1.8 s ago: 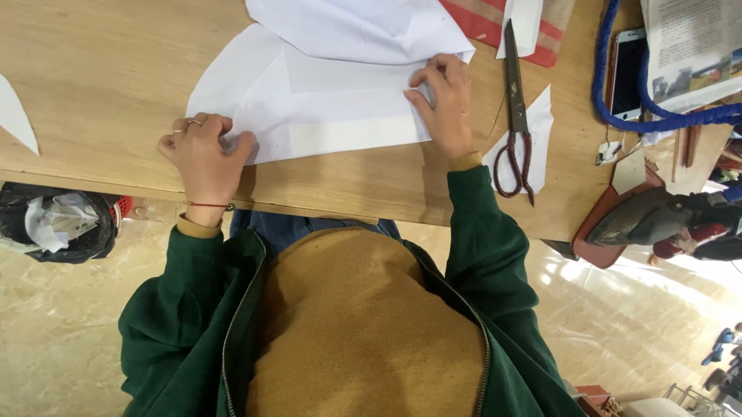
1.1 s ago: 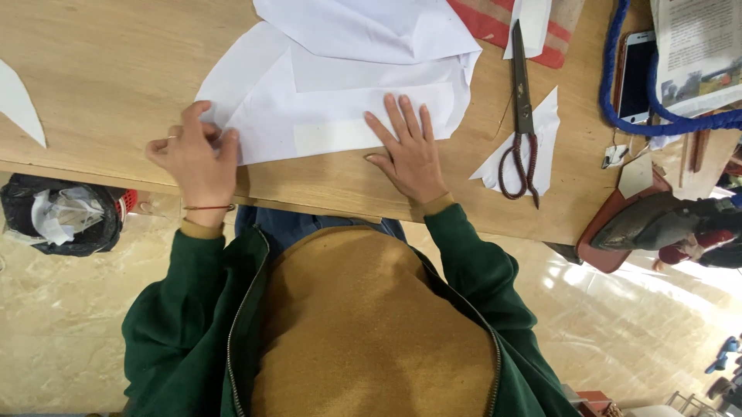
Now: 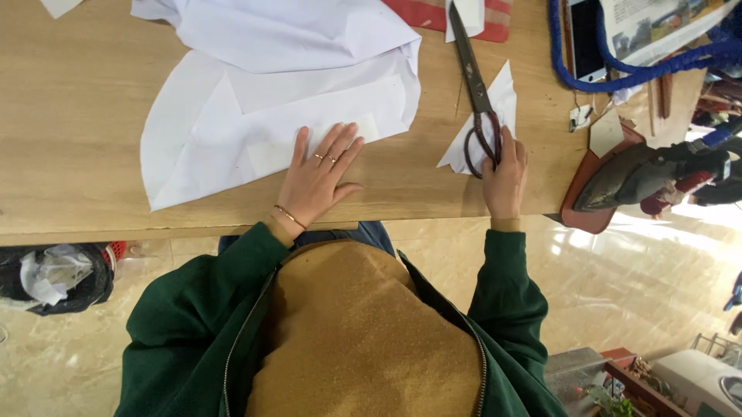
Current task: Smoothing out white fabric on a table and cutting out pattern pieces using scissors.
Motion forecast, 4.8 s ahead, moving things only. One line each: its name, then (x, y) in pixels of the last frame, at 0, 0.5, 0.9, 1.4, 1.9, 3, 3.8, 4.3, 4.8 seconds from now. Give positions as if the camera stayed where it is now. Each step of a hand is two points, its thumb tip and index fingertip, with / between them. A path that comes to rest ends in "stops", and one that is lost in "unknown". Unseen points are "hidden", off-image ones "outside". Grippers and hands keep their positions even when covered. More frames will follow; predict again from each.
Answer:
large metal scissors with dark red handles: (480, 98) (480, 97) (509, 118) (420, 212) (403, 186) (342, 269) (263, 249) (257, 231) (256, 251)
left hand: (364, 187)/(362, 138) (364, 182)/(363, 135) (363, 180)/(363, 135) (361, 178)/(362, 132) (362, 179)/(358, 132) (290, 202)/(291, 167) (210, 198)/(200, 181) (206, 194)/(198, 179) (202, 192)/(198, 175)
right hand: (488, 158)/(504, 128) (477, 144)/(503, 105) (499, 166)/(521, 140) (446, 235)/(407, 232) (413, 208)/(397, 190) (368, 299)/(340, 277) (273, 281)/(276, 243) (261, 267)/(268, 234) (280, 281)/(261, 260)

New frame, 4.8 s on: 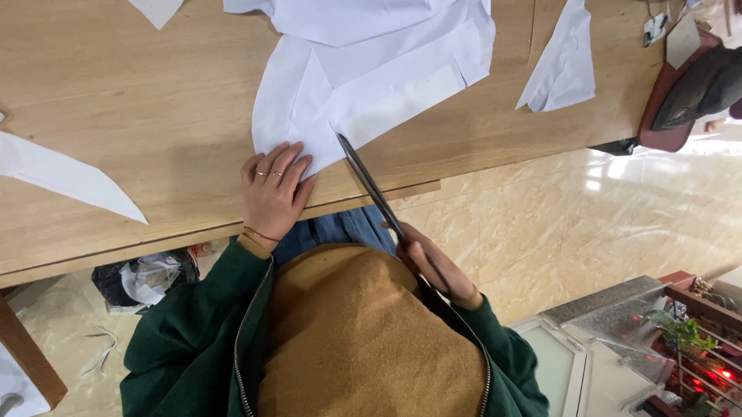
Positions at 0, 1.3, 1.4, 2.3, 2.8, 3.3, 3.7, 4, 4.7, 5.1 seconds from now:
large metal scissors with dark red handles: (388, 215) (568, 90) (567, 85) (545, 18) (524, 8) (521, 10) (499, 29) (495, 32) (465, 50) (442, 67)
left hand: (316, 172)/(311, 157) (433, 104)/(384, 103) (430, 89)/(370, 101) (438, 79)/(367, 99) (435, 80)/(373, 97) (437, 81)/(401, 103) (439, 80)/(397, 110) (441, 83)/(399, 112) (438, 94)/(401, 113) (436, 89)/(400, 112)
right hand: (415, 239)/(381, 225) (614, 75)/(553, 104) (615, 71)/(549, 97) (590, 13)/(525, 23) (559, 12)/(511, 11) (552, 12)/(509, 11) (534, 27)/(494, 34) (529, 31)/(494, 36) (489, 51)/(475, 46) (468, 67)/(454, 67)

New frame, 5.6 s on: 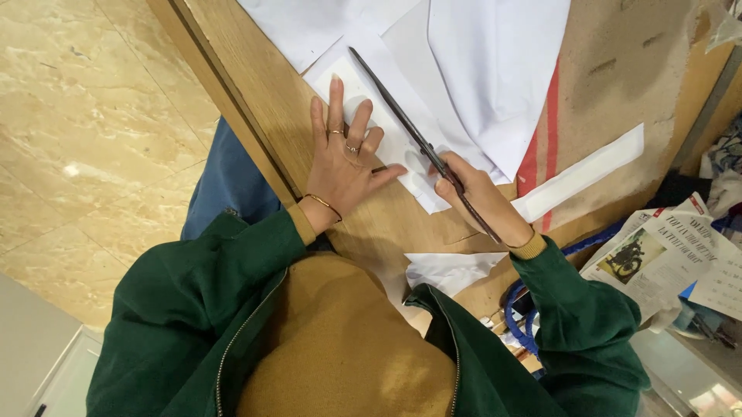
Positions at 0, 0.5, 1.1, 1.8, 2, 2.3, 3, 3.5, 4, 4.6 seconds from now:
large metal scissors with dark red handles: (427, 149) (422, 141) (460, 181) (464, 229) (466, 222) (478, 226) (486, 236) stops
large white fabric: (450, 70) (450, 70) (468, 102) (631, 33) stops
folded white fabric piece with interfacing: (378, 125) (378, 125) (378, 124) (362, 116) (350, 101) (385, 92) (441, 153) (483, 126) (455, 137) (478, 163)
left hand: (411, 170)/(374, 135) (410, 170)/(373, 135) (408, 170)/(377, 136) (383, 144)/(383, 116) (371, 112)/(378, 86) (391, 85)/(382, 74) (422, 208)/(422, 192) (525, 163)/(482, 136) (483, 198)/(501, 121) (523, 162)/(513, 158)
right hand: (434, 178)/(433, 179) (431, 170)/(432, 177) (436, 224)/(455, 208) (429, 255)/(474, 244) (425, 250)/(473, 240) (427, 245)/(471, 246) (464, 193)/(472, 183) (485, 178)/(529, 196) (482, 178)/(486, 159) (513, 201)/(490, 191)

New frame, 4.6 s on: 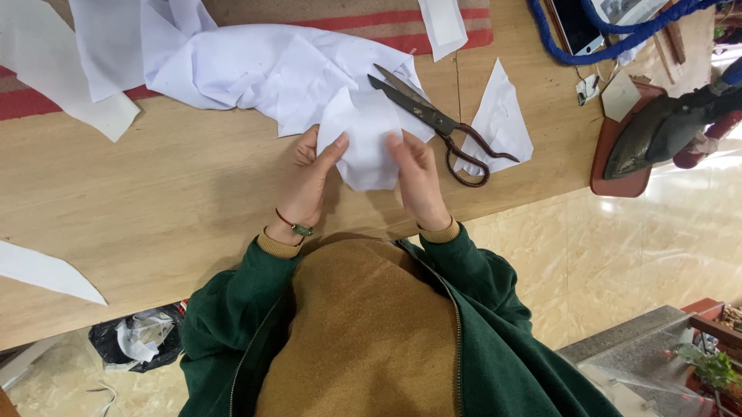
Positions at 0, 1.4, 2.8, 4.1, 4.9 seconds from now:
large metal scissors with dark red handles: (437, 120) (437, 120) (437, 120) (437, 120) (485, 119)
large white fabric: (267, 70) (267, 70) (267, 70) (264, 59) (266, 106)
folded white fabric piece with interfacing: (362, 137) (317, 118) (325, 130) outside outside
left hand: (351, 131)/(350, 133) (269, 104)/(264, 92) (267, 108)/(262, 102) (328, 90)/(312, 44) (158, 237)/(171, 230)
right hand: (386, 131)/(376, 145) (387, 139)/(395, 109) (381, 144)/(381, 139) (408, 43)/(430, 22) (475, 132)/(486, 110)

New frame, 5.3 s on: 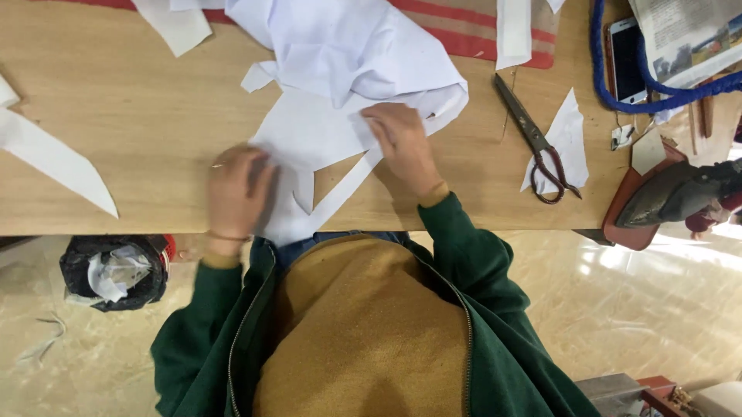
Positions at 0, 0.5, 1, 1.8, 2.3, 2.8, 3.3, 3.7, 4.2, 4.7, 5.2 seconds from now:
large white fabric: (342, 81) (362, 90) (373, 96) (371, 96) (354, 101) (368, 90) stops
white rectangular interfaced strip: (514, 30) (514, 30) (514, 30) (514, 6) (569, 28) (317, 154) (302, 136) stops
left hand: (275, 168)/(268, 155) (289, 176)/(270, 127) (303, 153)/(289, 120) (214, 180)/(205, 189) (190, 180)/(157, 161) (284, 174)/(273, 165) (246, 134)/(224, 113) (242, 142)/(213, 119) (241, 141)/(210, 118) (238, 140)/(209, 117) (238, 139)/(204, 116)
right hand: (370, 121)/(359, 115) (441, 63)/(460, 30) (401, 169)/(401, 161) (530, 50)/(533, 58) (609, 15)/(610, 30) (375, 108)/(391, 114) (367, 131)/(373, 120) stops

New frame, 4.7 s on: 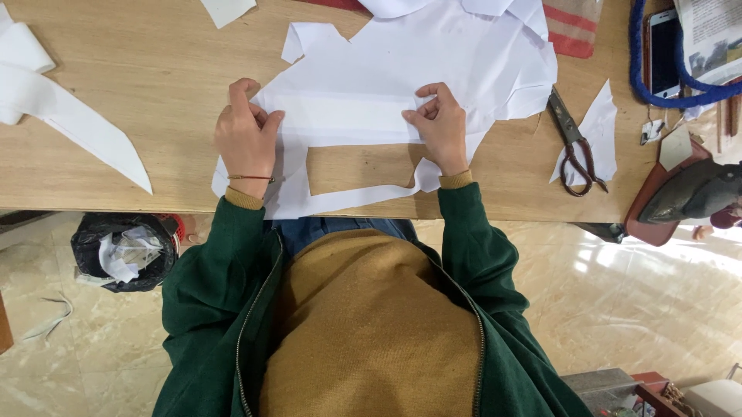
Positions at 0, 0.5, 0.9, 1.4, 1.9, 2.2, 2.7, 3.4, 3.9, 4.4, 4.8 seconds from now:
large metal scissors with dark red handles: (568, 131) (568, 131) (568, 131) (568, 131) (582, 126) (604, 130) (729, 131) (448, 223) (420, 180) stops
left hand: (280, 115)/(255, 89) (279, 114)/(251, 88) (298, 130)/(282, 107) (384, 215)/(391, 172) (391, 222)/(387, 176) (390, 216)/(385, 171) (379, 201)/(373, 162) (394, 154)/(397, 111) (390, 153)/(389, 108) stops
right hand: (405, 114)/(417, 98) (406, 114)/(417, 98) (526, 117)/(538, 104) (577, 175)/(597, 147) (589, 171)/(615, 147) (609, 161)/(636, 156) (708, 113)/outside (472, 246)/(428, 238) (425, 203)/(408, 193) (419, 201)/(403, 197) (419, 202)/(402, 209)

